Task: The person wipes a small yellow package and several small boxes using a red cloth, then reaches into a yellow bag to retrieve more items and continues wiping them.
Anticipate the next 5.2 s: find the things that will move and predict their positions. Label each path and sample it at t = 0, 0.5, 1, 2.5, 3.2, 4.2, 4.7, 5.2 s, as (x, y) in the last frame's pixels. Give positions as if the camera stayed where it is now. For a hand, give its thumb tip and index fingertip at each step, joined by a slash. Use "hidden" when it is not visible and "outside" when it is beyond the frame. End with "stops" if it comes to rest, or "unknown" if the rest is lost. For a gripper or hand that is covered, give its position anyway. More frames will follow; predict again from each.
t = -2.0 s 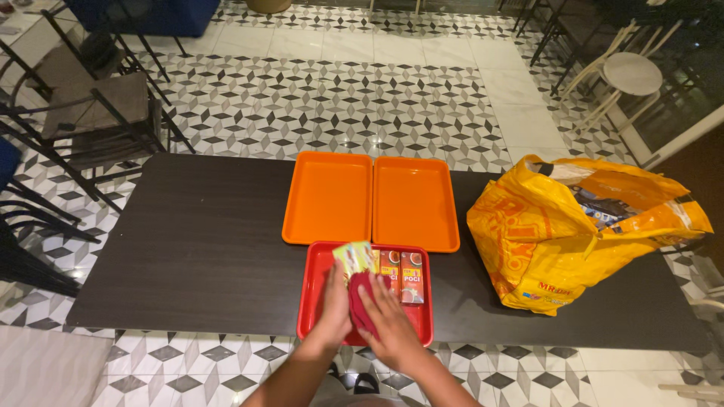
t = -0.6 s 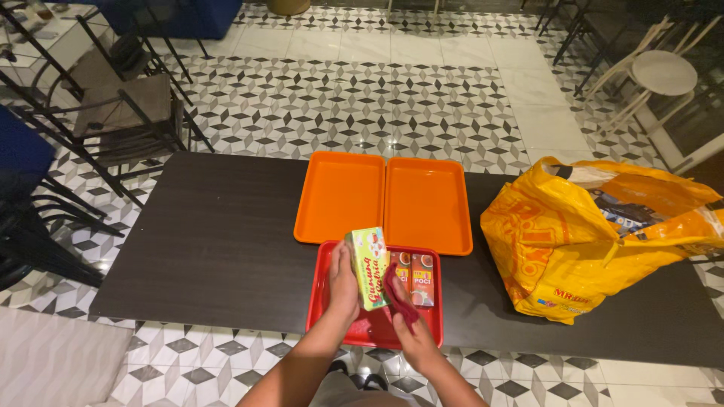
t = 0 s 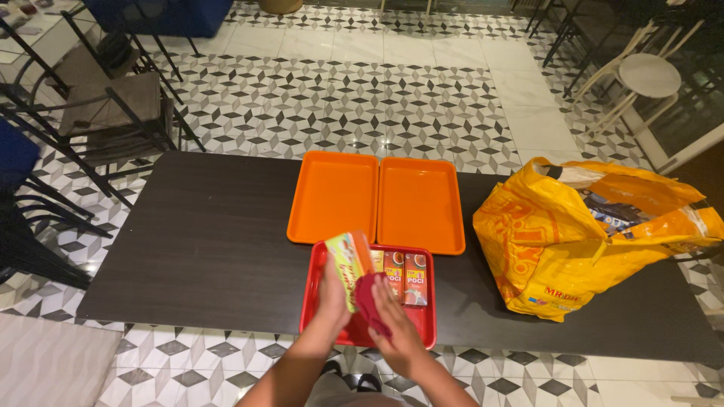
yellow-green tea box with orange side: (351, 269) (368, 298) (374, 305) (340, 279) (347, 275) (380, 313) (355, 288) (343, 272)
red cloth: (370, 303) (378, 282) (390, 283) (369, 306) (375, 312) (394, 280) (372, 299) (367, 305)
left hand: (329, 253)/(356, 248) (355, 276)/(381, 270) (355, 281)/(373, 273) (319, 266)/(339, 255) (324, 261)/(338, 252) (362, 285)/(379, 275) (335, 272)/(359, 261) (322, 261)/(338, 251)
right hand: (371, 327)/(375, 281) (380, 308)/(386, 261) (383, 307)/(393, 265) (368, 330)/(369, 290) (369, 336)/(375, 291) (388, 305)/(404, 263) (365, 324)/(374, 279) (363, 332)/(370, 287)

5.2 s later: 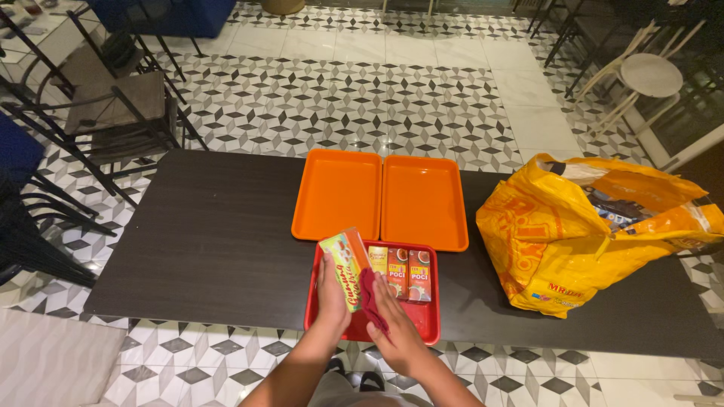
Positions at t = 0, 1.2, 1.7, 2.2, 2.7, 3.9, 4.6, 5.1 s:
yellow-green tea box with orange side: (346, 268) (345, 265) (364, 289) (384, 315) (382, 313) (358, 301) (376, 318) (360, 290)
red cloth: (371, 300) (373, 304) (380, 294) (400, 281) (400, 288) (379, 310) (393, 295) (382, 312)
left hand: (326, 256)/(341, 247) (323, 254)/(337, 244) (347, 273)/(364, 265) (365, 288)/(382, 278) (365, 288)/(380, 280) (339, 285)/(355, 275) (359, 293)/(375, 283) (336, 279)/(351, 266)
right hand: (368, 326)/(374, 282) (370, 329)/(379, 285) (378, 318)/(390, 273) (393, 304)/(408, 263) (390, 311)/(404, 270) (373, 337)/(379, 292) (386, 321)/(399, 277) (376, 337)/(385, 290)

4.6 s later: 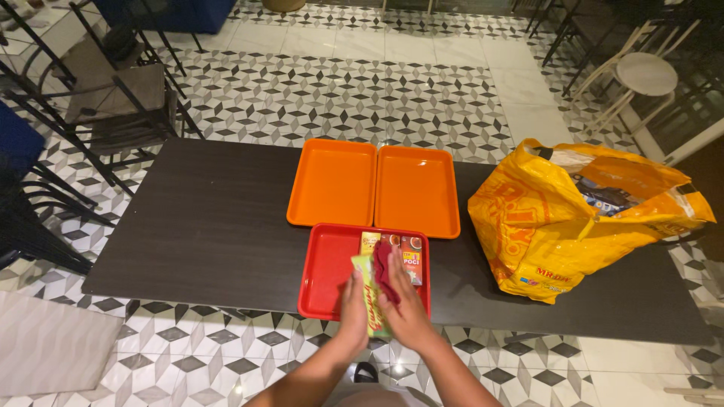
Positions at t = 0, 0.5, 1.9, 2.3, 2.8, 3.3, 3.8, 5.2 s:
yellow-green tea box with orange side: (369, 296) (354, 269) (371, 290) (344, 246) (357, 241) (372, 261) (375, 262) (395, 274)
red cloth: (385, 271) (374, 287) (385, 258) (366, 278) (366, 269) (391, 238) (387, 237) (407, 234)
left hand: (353, 271)/(369, 263) (331, 257)/(346, 247) (354, 267)/(369, 259) (322, 234)/(337, 227) (337, 234)/(358, 229) (353, 241)/(371, 235) (370, 241)/(380, 233) (377, 256)/(381, 249)
right hand: (378, 296)/(391, 254) (368, 311)/(378, 267) (376, 284)/(389, 242) (360, 304)/(370, 258) (368, 294)/(376, 249) (385, 256)/(398, 219) (381, 259)/(392, 219) (401, 251)/(402, 216)

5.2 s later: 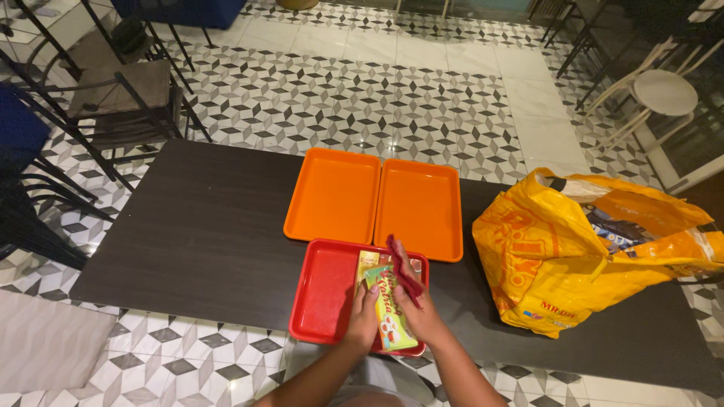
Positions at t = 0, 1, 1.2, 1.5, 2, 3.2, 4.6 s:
yellow-green tea box with orange side: (389, 309) (378, 295) (373, 294) (376, 309) (375, 311) (365, 294) (365, 290)
red cloth: (404, 270) (396, 290) (398, 294) (385, 293) (386, 297) (393, 282) (411, 291)
left hand: (372, 286)/(377, 276) (389, 304)/(377, 269) (385, 305)/(371, 270) (391, 314)/(379, 283) (392, 315)/(377, 291) (380, 296)/(366, 273) (353, 291)/(338, 266)
right hand: (396, 288)/(400, 250) (392, 305)/(399, 265) (398, 317)/(397, 267) (400, 314)/(385, 274) (393, 319)/(385, 282) (390, 298)/(390, 269) (395, 299)/(394, 285)

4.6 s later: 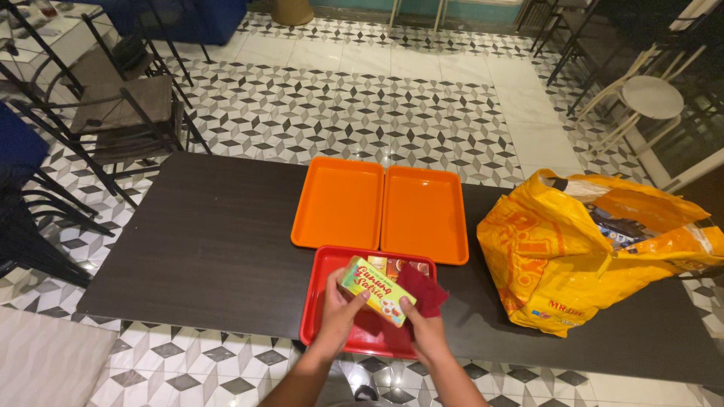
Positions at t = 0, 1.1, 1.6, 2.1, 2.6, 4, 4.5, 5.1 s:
yellow-green tea box with orange side: (377, 291) (368, 306) (376, 308) (372, 287) (387, 298) (396, 294) (425, 278) (422, 281)
red cloth: (422, 291) (387, 296) (413, 282) (388, 275) (360, 268) (383, 249) (402, 283) (398, 293)
left hand: (365, 291)/(350, 268) (384, 319)/(375, 288) (378, 327)/(376, 284) (373, 293)/(372, 287) (367, 284)/(352, 260) (381, 282)/(378, 251) (400, 314)/(402, 280) (398, 315)/(405, 299)
right hand: (407, 298)/(405, 285) (395, 318)/(392, 279) (418, 286)/(408, 280) (376, 319)/(398, 283) (390, 327)/(400, 288) (397, 295)/(411, 271) (441, 272)/(447, 262) (449, 272)/(439, 260)

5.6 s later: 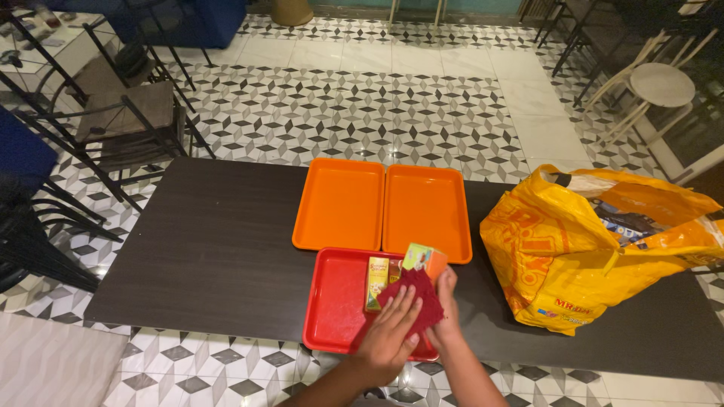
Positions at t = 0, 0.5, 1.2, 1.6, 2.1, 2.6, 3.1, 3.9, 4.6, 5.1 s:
yellow-green tea box with orange side: (423, 277) (410, 286) (394, 301) (398, 302) (395, 298) (425, 275) (418, 272) (402, 294) (380, 311) (383, 314)
red cloth: (412, 300) (394, 271) (389, 265) (387, 268) (387, 263) (387, 295) (378, 287) (363, 268) (374, 266) (375, 278)
left hand: (415, 334)/(417, 299) (391, 296)/(389, 270) (377, 286)/(384, 266) (381, 287)/(390, 268) (379, 285)/(386, 263) (385, 303)/(394, 291) (363, 288)/(371, 281) (348, 273)/(365, 263) (358, 279)/(373, 271) (368, 302)/(373, 281)
right hand: (446, 275)/(436, 267) (415, 281)/(426, 273) (389, 310)/(395, 283) (389, 312)/(395, 287) (390, 311)/(393, 286) (423, 286)/(438, 271) (413, 285)/(432, 270) (403, 310)/(424, 282) (374, 336)/(394, 294) (375, 334)/(392, 293)

